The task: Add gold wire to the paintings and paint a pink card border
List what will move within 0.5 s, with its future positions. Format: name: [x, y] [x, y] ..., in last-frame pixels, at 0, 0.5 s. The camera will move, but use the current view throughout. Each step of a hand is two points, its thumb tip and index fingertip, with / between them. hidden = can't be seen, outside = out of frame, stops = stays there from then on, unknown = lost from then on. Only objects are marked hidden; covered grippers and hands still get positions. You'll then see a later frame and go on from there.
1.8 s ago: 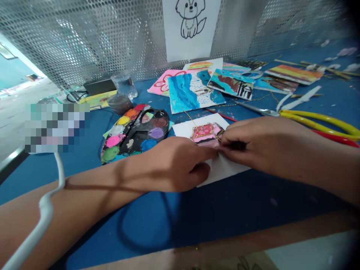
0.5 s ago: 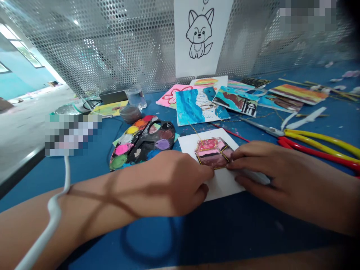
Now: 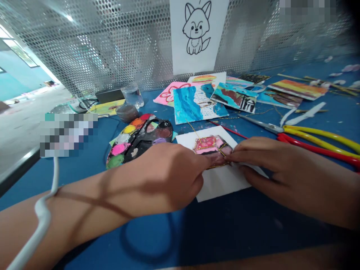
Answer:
left hand: [199, 171]/[212, 167] [199, 180]/[202, 180]
right hand: [241, 164]/[218, 163] [242, 166]/[224, 168]

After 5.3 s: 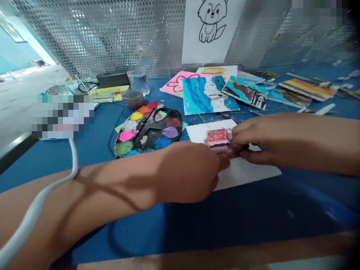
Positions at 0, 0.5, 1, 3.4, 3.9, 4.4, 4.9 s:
left hand: [211, 170]/[218, 165] [207, 169]/[218, 165] [209, 170]/[211, 169] unknown

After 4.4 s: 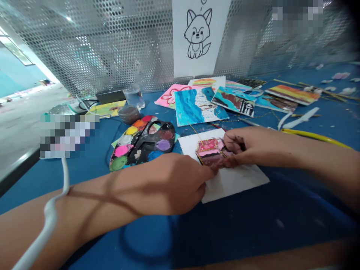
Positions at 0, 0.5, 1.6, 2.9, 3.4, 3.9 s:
white card with pink house painting: [219, 160] [223, 161] [224, 161] [226, 158] stops
black paint palette: [142, 143] [142, 143] [142, 143] [142, 143] [144, 155] [145, 149]
left hand: [200, 177]/[206, 174] [192, 151]/[199, 149] [191, 152]/[200, 149] [171, 124]/[169, 114] [168, 160]/[175, 123] [144, 129]/[135, 127]
right hand: [224, 163]/[234, 152] [219, 164]/[233, 156] [219, 164]/[230, 158] [204, 125]/[208, 128] [206, 115]/[208, 120] [180, 129]/[177, 127]

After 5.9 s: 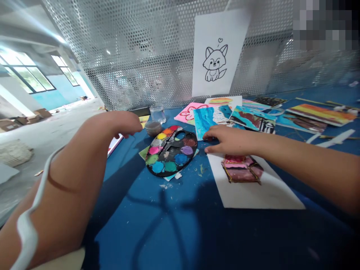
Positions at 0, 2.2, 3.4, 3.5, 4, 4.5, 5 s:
mountain landscape painting: [169, 174] [170, 164] [257, 120] [262, 114] [258, 171] [251, 176] [251, 176]
black paint palette: [172, 151] [175, 137] [175, 148] [175, 148] [176, 148] [170, 149] [170, 149]
right hand: [203, 149]/[202, 141] [191, 147]/[201, 157] [306, 70]/[284, 86] [300, 64]/[281, 77] [204, 141]/[213, 142] [201, 139]/[204, 139] [260, 145]/[256, 143]

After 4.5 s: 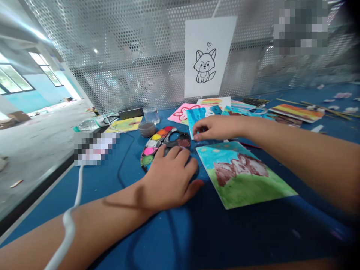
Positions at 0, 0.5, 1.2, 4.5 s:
mountain landscape painting: [243, 171] [243, 171] [215, 162] [220, 162]
left hand: [200, 180]/[193, 165] [234, 229]/[207, 180] [190, 196]/[187, 175] [202, 188]/[195, 194]
right hand: [195, 138]/[198, 138] [249, 141]/[245, 140] [238, 146]/[233, 139] [284, 115]/[279, 118]

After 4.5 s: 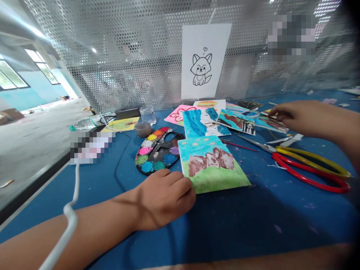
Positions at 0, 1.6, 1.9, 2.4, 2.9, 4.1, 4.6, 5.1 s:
mountain landscape painting: [211, 162] [212, 162] [212, 163] [212, 163] [211, 169] [210, 176] [210, 177] [211, 169]
left hand: [193, 187]/[187, 193] [192, 187]/[188, 191] [192, 189]/[188, 192] [191, 190]/[190, 191] [196, 189]/[191, 190] [195, 188]/[192, 189] [196, 189]/[192, 190] [195, 188]/[192, 187]
right hand: [274, 118]/[270, 121] [206, 134]/[193, 131] [208, 135]/[195, 137] [200, 137]/[198, 139] [193, 155]/[193, 157] [192, 160]/[193, 165] [193, 159]/[195, 166] [194, 146]/[192, 149]

